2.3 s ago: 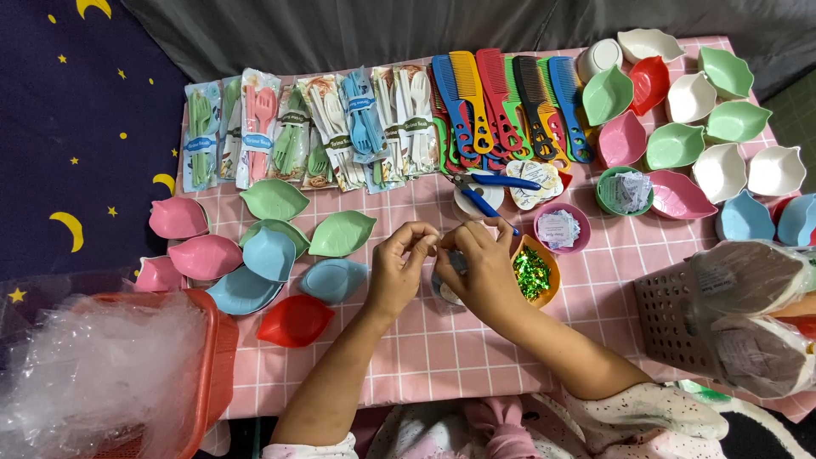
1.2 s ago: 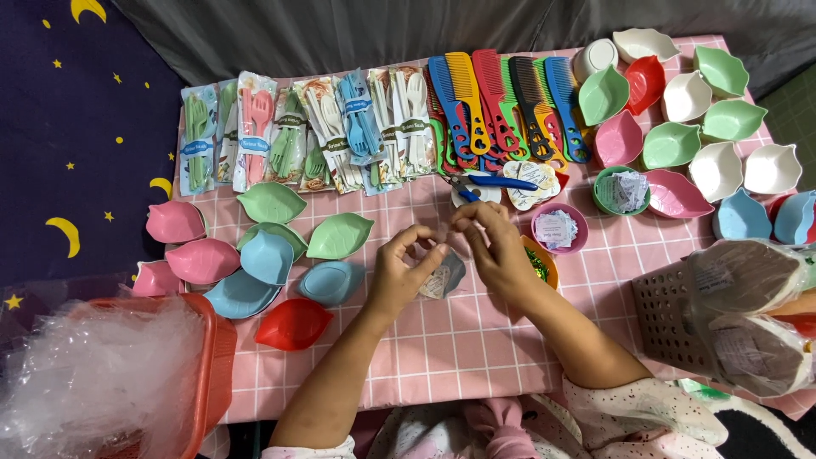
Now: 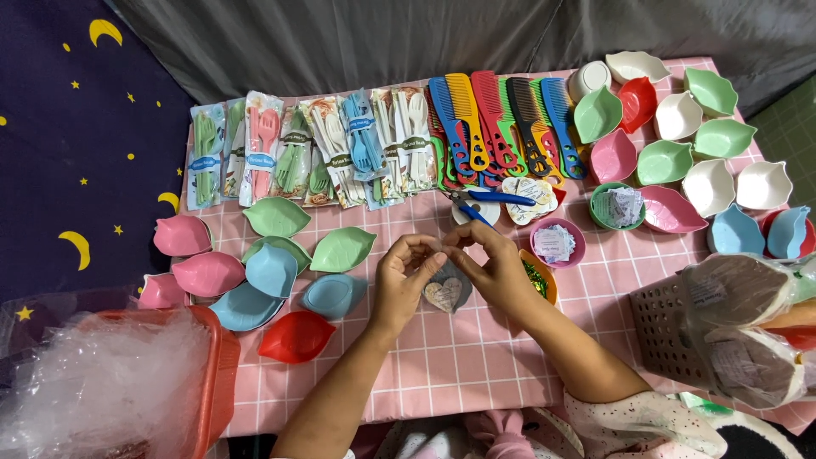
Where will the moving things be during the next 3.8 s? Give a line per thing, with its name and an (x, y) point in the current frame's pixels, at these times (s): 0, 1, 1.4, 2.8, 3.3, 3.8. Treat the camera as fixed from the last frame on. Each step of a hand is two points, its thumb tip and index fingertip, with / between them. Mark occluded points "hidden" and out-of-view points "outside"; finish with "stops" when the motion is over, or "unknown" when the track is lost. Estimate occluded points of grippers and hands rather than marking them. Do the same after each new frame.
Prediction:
blue leaf-shaped dish wrapped in clear plastic: (447, 287) (452, 292) (454, 291) (451, 264) (451, 262) (439, 282)

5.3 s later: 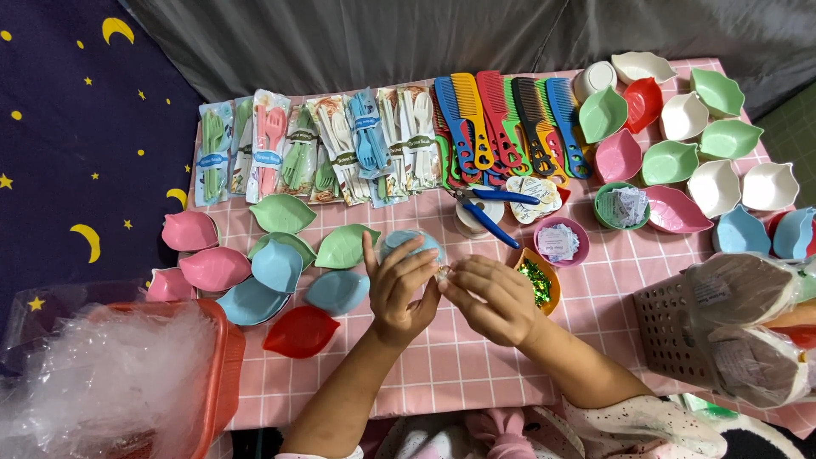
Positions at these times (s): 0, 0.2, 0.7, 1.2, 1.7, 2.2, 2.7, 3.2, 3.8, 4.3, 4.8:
blue leaf-shaped dish wrapped in clear plastic: (412, 251) (414, 249) (417, 250) (432, 248) (442, 257) (453, 264) (454, 263) (447, 250) (460, 259) (454, 256) (447, 259)
left hand: (443, 268)/(440, 270) (440, 271)/(435, 275) (444, 270)/(439, 275) (439, 260)/(436, 262) (436, 244)/(435, 243) (435, 247)/(435, 255) (435, 246)/(438, 250) (442, 262)/(443, 255) (457, 304)/(467, 305) (449, 297)/(463, 294) (443, 281)/(453, 279)
right hand: (443, 283)/(444, 294) (444, 287)/(440, 296) (445, 278)/(443, 290) (457, 261)/(449, 259) (451, 245)/(443, 240) (439, 255)/(446, 252) (440, 253)/(446, 249) (445, 260)/(453, 257) (458, 305)/(481, 303) (458, 288)/(466, 288) (451, 280)/(452, 274)

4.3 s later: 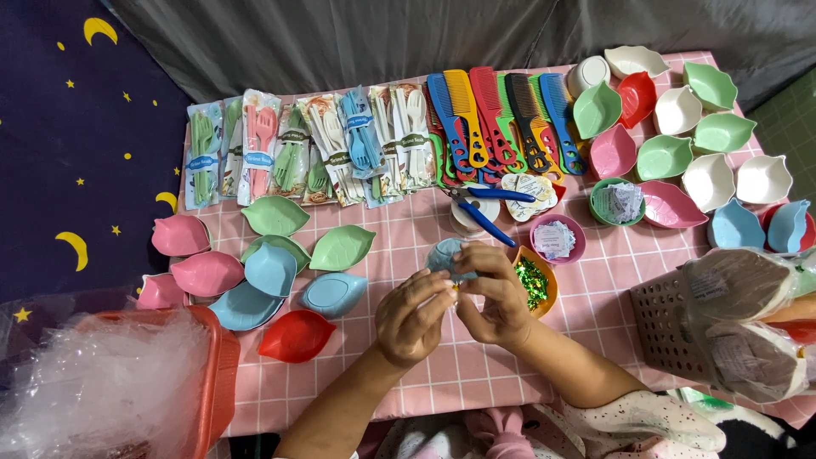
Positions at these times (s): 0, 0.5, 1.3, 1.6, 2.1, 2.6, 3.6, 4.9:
blue leaf-shaped dish wrapped in clear plastic: (450, 258) (443, 261) (451, 260) (449, 256) (433, 258) (429, 261) (430, 263) (430, 232)
left hand: (445, 300)/(460, 295) (439, 283)/(449, 281) (448, 298)/(462, 296) (427, 264)/(438, 260) (424, 245)/(431, 243) (427, 247)/(416, 233) (439, 246)/(428, 229) (434, 260)/(441, 265)
right hand: (455, 290)/(463, 289) (448, 281)/(448, 275) (451, 296)/(468, 296) (447, 264)/(447, 258) (440, 246)/(440, 241) (436, 252)/(433, 251) (443, 238)/(441, 237) (450, 271)/(445, 276)

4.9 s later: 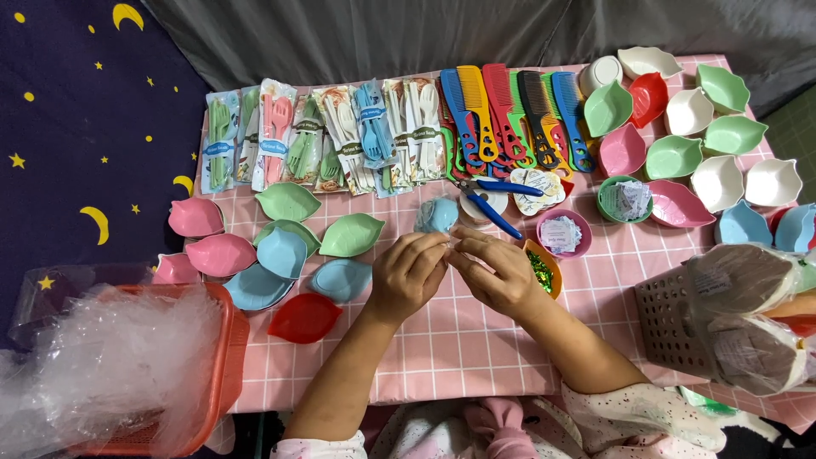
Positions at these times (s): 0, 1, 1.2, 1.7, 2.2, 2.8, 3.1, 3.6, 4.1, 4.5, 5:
blue leaf-shaped dish wrapped in clear plastic: (437, 217) (433, 251) (442, 259) (449, 276) (442, 271) (443, 274) (445, 275) (442, 237) (444, 236) (445, 238) (482, 248)
left hand: (440, 245)/(446, 249) (452, 243)/(450, 234) (447, 241)/(452, 236) (455, 247)/(455, 243) (452, 248)/(446, 244) (452, 244)/(450, 241) (452, 245)/(448, 241) (403, 216)/(402, 226) (399, 210)/(400, 219) (402, 213)/(406, 221) (441, 216)/(448, 222)
right hand: (455, 255)/(451, 260) (454, 237)/(451, 237) (456, 234)/(454, 233) (454, 242)/(453, 235) (445, 234)/(443, 233) (454, 235)/(454, 230) (454, 231)/(454, 232) (441, 281)/(457, 208) (453, 266)/(464, 225) (469, 265)/(478, 228) (502, 286)/(524, 240)

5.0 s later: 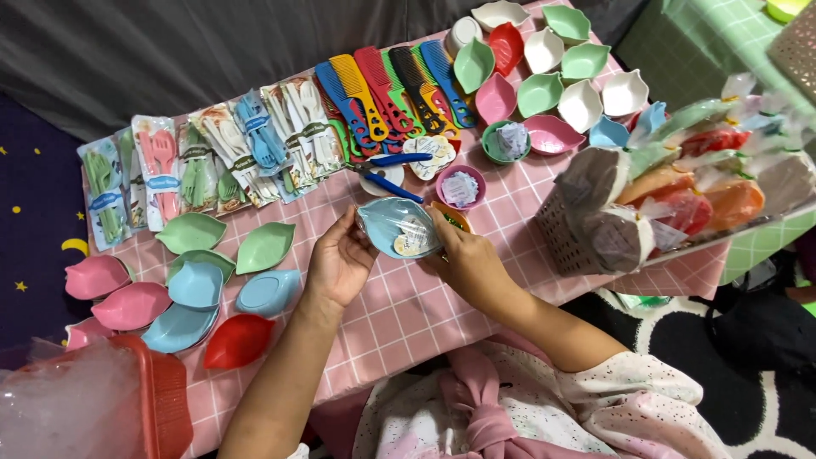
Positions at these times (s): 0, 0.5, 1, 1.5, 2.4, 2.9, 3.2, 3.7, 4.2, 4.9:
blue leaf-shaped dish wrapped in clear plastic: (398, 228) (475, 231) (481, 243) outside outside outside (809, 196) (809, 196) hidden hidden
left hand: (351, 209)/(360, 213) (407, 205)/(418, 202) (425, 229)/(438, 223) (348, 247)/(351, 204) (312, 244)/(306, 218) (306, 242)/(300, 219) (299, 243)/(293, 217) (275, 266)/(269, 235) unknown
right hand: (424, 258)/(428, 209) (498, 273)/(543, 192) (509, 264)/(517, 206) outside (770, 233)/outside (778, 205)/outside (815, 202)/outside outside/(806, 210) (497, 230)/(500, 219) (451, 215)/(449, 207)

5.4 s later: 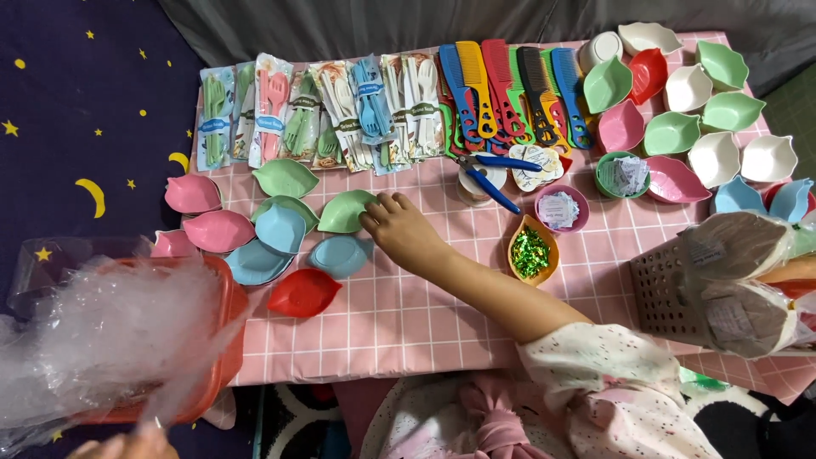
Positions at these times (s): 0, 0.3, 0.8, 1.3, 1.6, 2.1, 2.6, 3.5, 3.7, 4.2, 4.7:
green leaf-shaped dish: (345, 212) (380, 213) (429, 232) (427, 232) (430, 232) (429, 245) (424, 247) (484, 173) (489, 180) (454, 233) (447, 235)
clear plastic bag: (194, 370) (320, 351) (428, 317) (411, 296) (405, 286) (405, 248) (370, 264) (396, 265) (410, 270) (409, 267) (418, 261)
left hand: (184, 404)/(170, 416) (312, 349)/(309, 342) (407, 281)/(406, 279) (388, 298)/(390, 279) (372, 271)/(388, 274) (372, 187)/(377, 172) (362, 199)/(372, 206) (406, 211)/(413, 215) (432, 221)/(435, 224) (443, 222)/(448, 225) (422, 223)/(432, 226)
right hand: (374, 230)/(368, 221) (401, 234)/(398, 236) (444, 221)/(443, 221) (444, 224)/(454, 224) (444, 234)/(468, 235) (451, 245)/(466, 249) (430, 230)/(437, 224) (517, 163)/(513, 158) (521, 160)/(518, 155) (471, 205)/(467, 205) (462, 209)/(460, 209)

